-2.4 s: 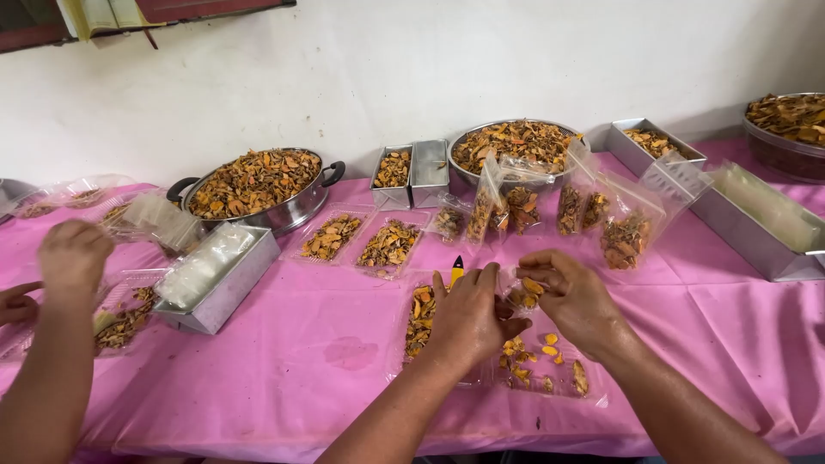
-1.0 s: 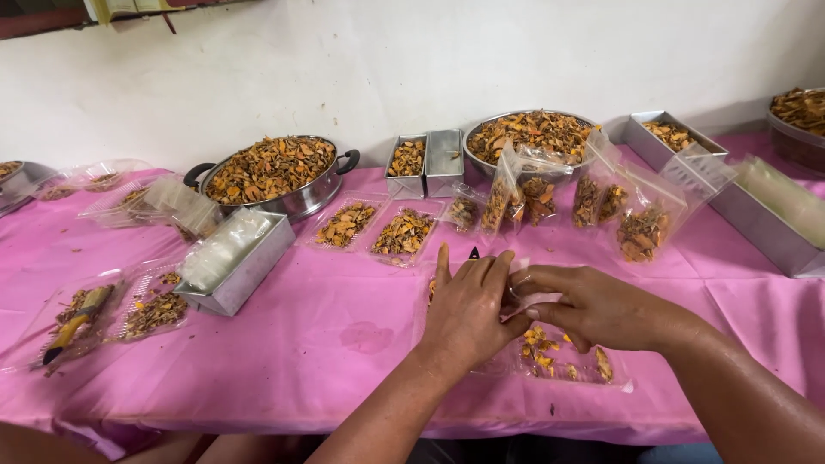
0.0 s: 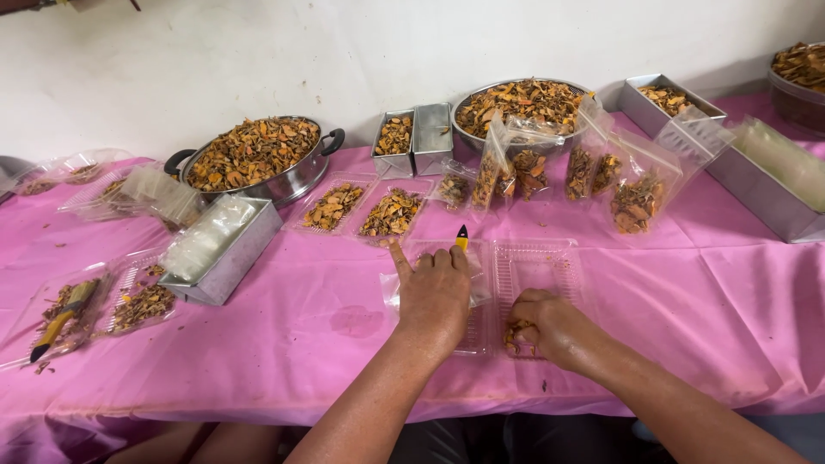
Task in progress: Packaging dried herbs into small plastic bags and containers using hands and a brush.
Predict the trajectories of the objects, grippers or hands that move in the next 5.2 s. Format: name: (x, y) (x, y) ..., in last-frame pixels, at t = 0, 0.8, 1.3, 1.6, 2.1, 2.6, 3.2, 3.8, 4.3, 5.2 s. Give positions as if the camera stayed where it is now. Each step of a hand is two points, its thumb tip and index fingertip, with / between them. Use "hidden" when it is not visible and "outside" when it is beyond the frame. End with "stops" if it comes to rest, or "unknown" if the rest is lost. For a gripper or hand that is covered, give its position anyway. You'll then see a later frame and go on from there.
small clear zip bag of herbs: (474, 281) (506, 268) (494, 262) (489, 263) (482, 268) (480, 278) (482, 284) (503, 269) (483, 253) (483, 239)
bunch of dried herb slices: (520, 336) (514, 257) (497, 261) hidden hidden hidden hidden hidden hidden hidden
left hand: (458, 307)/(451, 253) (521, 304)/(490, 241) (532, 292)/(492, 222) (519, 282)/(496, 241) (515, 286)/(499, 232) (485, 311)/(474, 240) (485, 318)/(471, 244) (529, 296)/(491, 213) (522, 276)/(449, 181) (514, 259)/(434, 168)
right hand: (516, 337)/(512, 329) (511, 259)/(500, 247) (512, 227)/(487, 228) (508, 292)/(490, 264) (504, 279)/(507, 292) (622, 333)/(542, 315) (577, 336)/(568, 342) (509, 251)/(503, 236) (587, 228)/(579, 210) (514, 336)/(518, 334)

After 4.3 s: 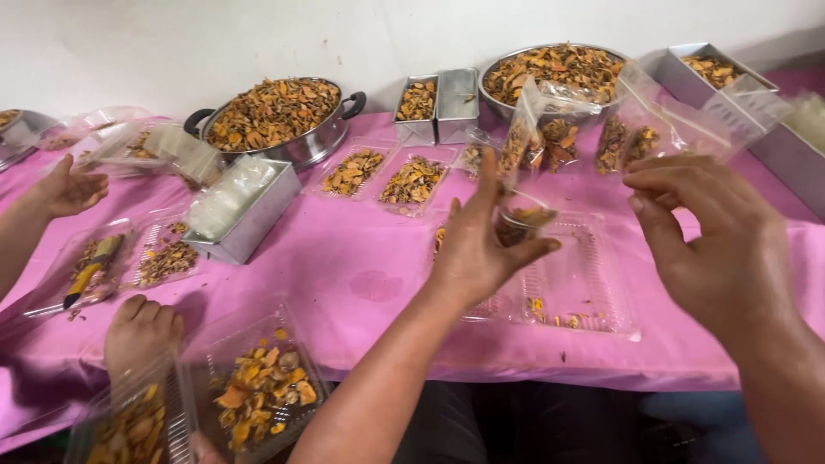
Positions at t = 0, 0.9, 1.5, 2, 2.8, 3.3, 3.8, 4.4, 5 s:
small clear zip bag of herbs: (518, 222) (518, 207) (517, 221) (519, 230) (520, 236) (538, 239) (498, 217) (516, 244) (514, 234)
left hand: (557, 247)/(487, 145) (551, 229)/(471, 130) (543, 245)/(485, 141) (543, 259)/(493, 152) (541, 265)/(492, 161) (569, 287)/(515, 174) (545, 241)/(454, 155) (536, 273)/(495, 164) (551, 247)/(467, 164)
right hand: (635, 198)/(628, 179) (537, 309)/(541, 308) (565, 305)/(556, 302) (606, 301)/(598, 297) (605, 302)/(614, 317) (556, 218)/(541, 221) (586, 307)/(548, 297) (568, 290)/(561, 283) (596, 200)/(580, 194)

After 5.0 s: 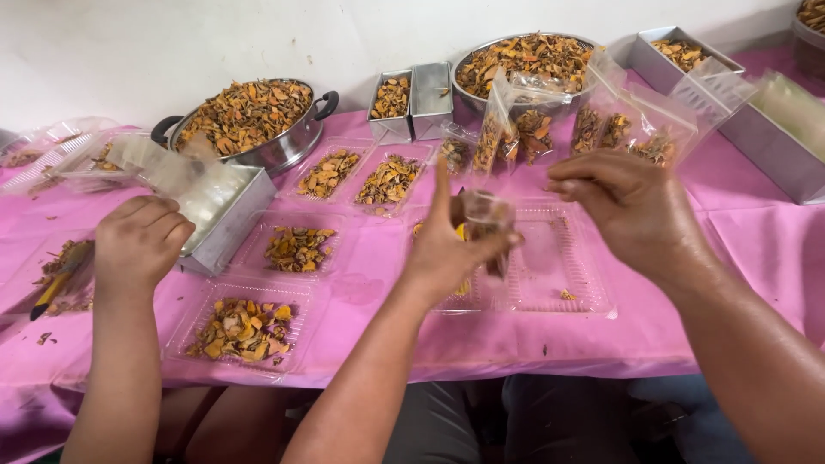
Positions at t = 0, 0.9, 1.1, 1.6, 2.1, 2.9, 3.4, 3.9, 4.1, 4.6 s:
small clear zip bag of herbs: (487, 229) (504, 230) (490, 223) (495, 231) (509, 231) (514, 227) (509, 249) (518, 256) (517, 264) (511, 261)
left hand: (523, 241)/(437, 160) (538, 262)/(468, 158) (531, 249)/(443, 154) (527, 256)/(453, 163) (539, 270)/(485, 164) (546, 241)/(475, 159) (496, 212)/(503, 201) (504, 218)/(512, 207) (511, 223)/(519, 218) (510, 228)/(515, 224)
right hand: (567, 191)/(551, 186) (540, 200)/(530, 182) (580, 261)/(578, 263) (577, 296)/(577, 295) (549, 208)/(540, 208) (523, 200)/(511, 184) (536, 211)/(528, 213) (569, 242)/(568, 244) (562, 266)/(547, 270) (559, 273)/(532, 257)

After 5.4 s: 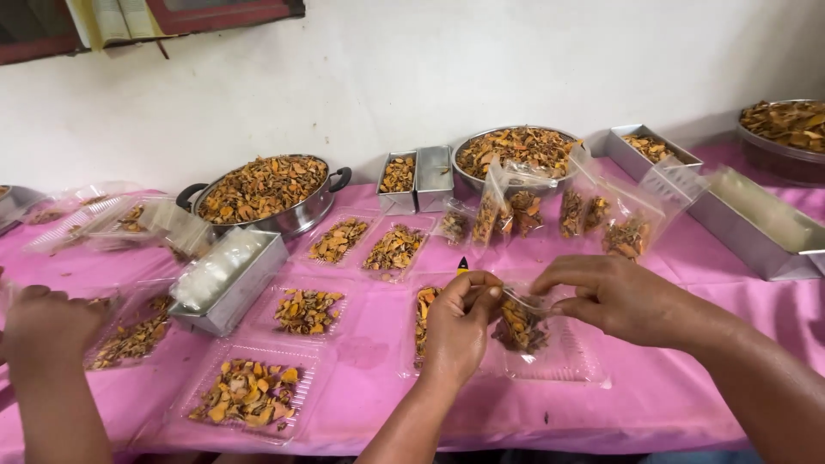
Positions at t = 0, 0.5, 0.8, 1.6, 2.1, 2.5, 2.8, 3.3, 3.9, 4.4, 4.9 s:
small clear zip bag of herbs: (520, 322) (516, 322) (514, 342) (523, 332) (514, 328) (515, 333) (519, 323) (519, 332) (528, 330) (536, 331) (526, 336)
left hand: (497, 292)/(503, 287) (501, 289)/(508, 285) (503, 297)/(510, 295) (510, 293)/(514, 285) (506, 292)/(510, 286) (500, 294)/(507, 288) (494, 287)/(499, 280) (513, 297)/(515, 288) (509, 293)/(513, 291) (518, 304)/(520, 300) (517, 306)/(523, 303)
right hand: (549, 308)/(533, 298) (550, 319)/(530, 305) (536, 328)/(550, 341) (550, 329)/(547, 333) (543, 325)/(553, 333) (536, 328)/(549, 333) (547, 307)/(526, 297) (552, 313)/(555, 319) (545, 301)/(540, 298) (550, 306)/(547, 307) (536, 314)/(539, 311)

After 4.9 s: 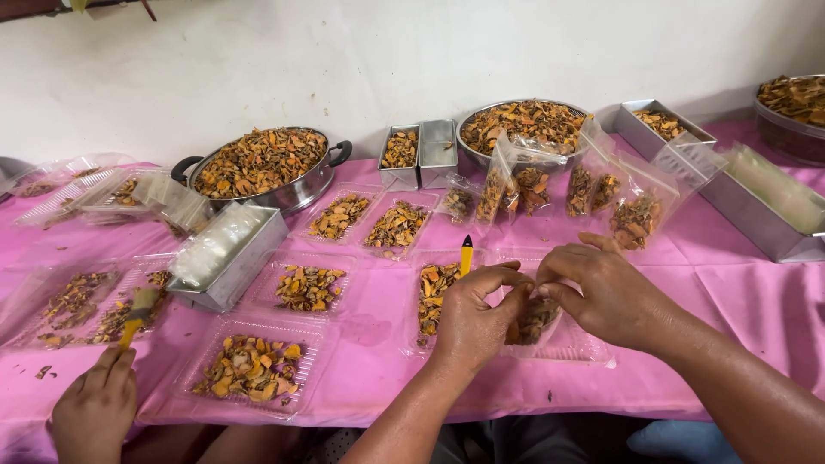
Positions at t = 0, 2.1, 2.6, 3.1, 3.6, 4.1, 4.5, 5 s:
small clear zip bag of herbs: (532, 316) (504, 277) (496, 271) (498, 273) (489, 289) (543, 304) (554, 318) (558, 308)
left hand: (524, 286)/(530, 283) (460, 259)/(459, 247) (454, 255)/(451, 243) (457, 252)/(456, 246) (466, 263)/(463, 257) (522, 283)/(517, 274) (530, 293)/(529, 284) (535, 288)/(540, 281)

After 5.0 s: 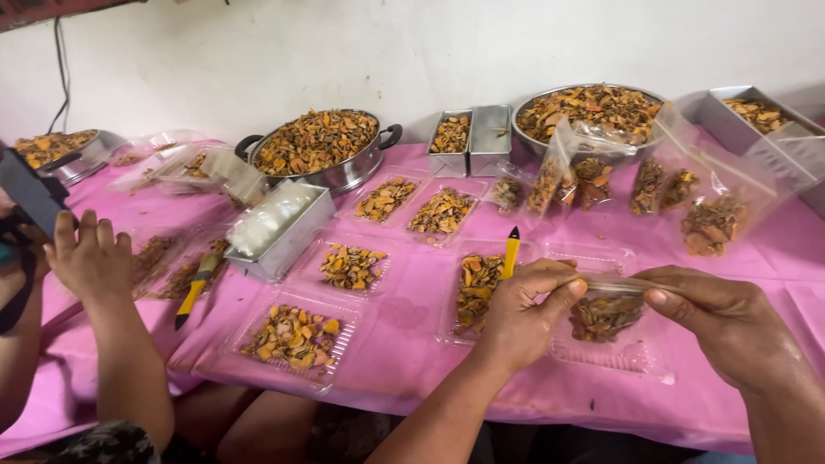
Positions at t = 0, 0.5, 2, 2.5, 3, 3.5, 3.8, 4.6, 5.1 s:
small clear zip bag of herbs: (606, 309) (707, 206) (637, 194) stops
yellow-handled brush: (511, 258) (511, 258) (517, 285) (558, 218) (548, 253) (533, 247) (553, 234) (556, 237) (576, 245)
open clear clamshell container: (548, 307) (548, 307) (548, 307) (571, 309) (590, 309) (599, 314) (602, 318) (603, 318) (610, 315)
left hand: (581, 286)/(588, 279) (565, 325)/(574, 303) (573, 408)/(591, 384) (500, 370)/(482, 310) (534, 395)/(524, 358) (527, 390)/(522, 359) (524, 386)/(521, 355) stops
right hand: (650, 299)/(632, 281) (736, 205)/(729, 209) (503, 288)/(510, 291) (563, 244)/(580, 208) (547, 278)/(545, 275) (534, 270)/(530, 273) (555, 263)/(554, 261) (552, 262)/(548, 260) (567, 273)/(579, 275)

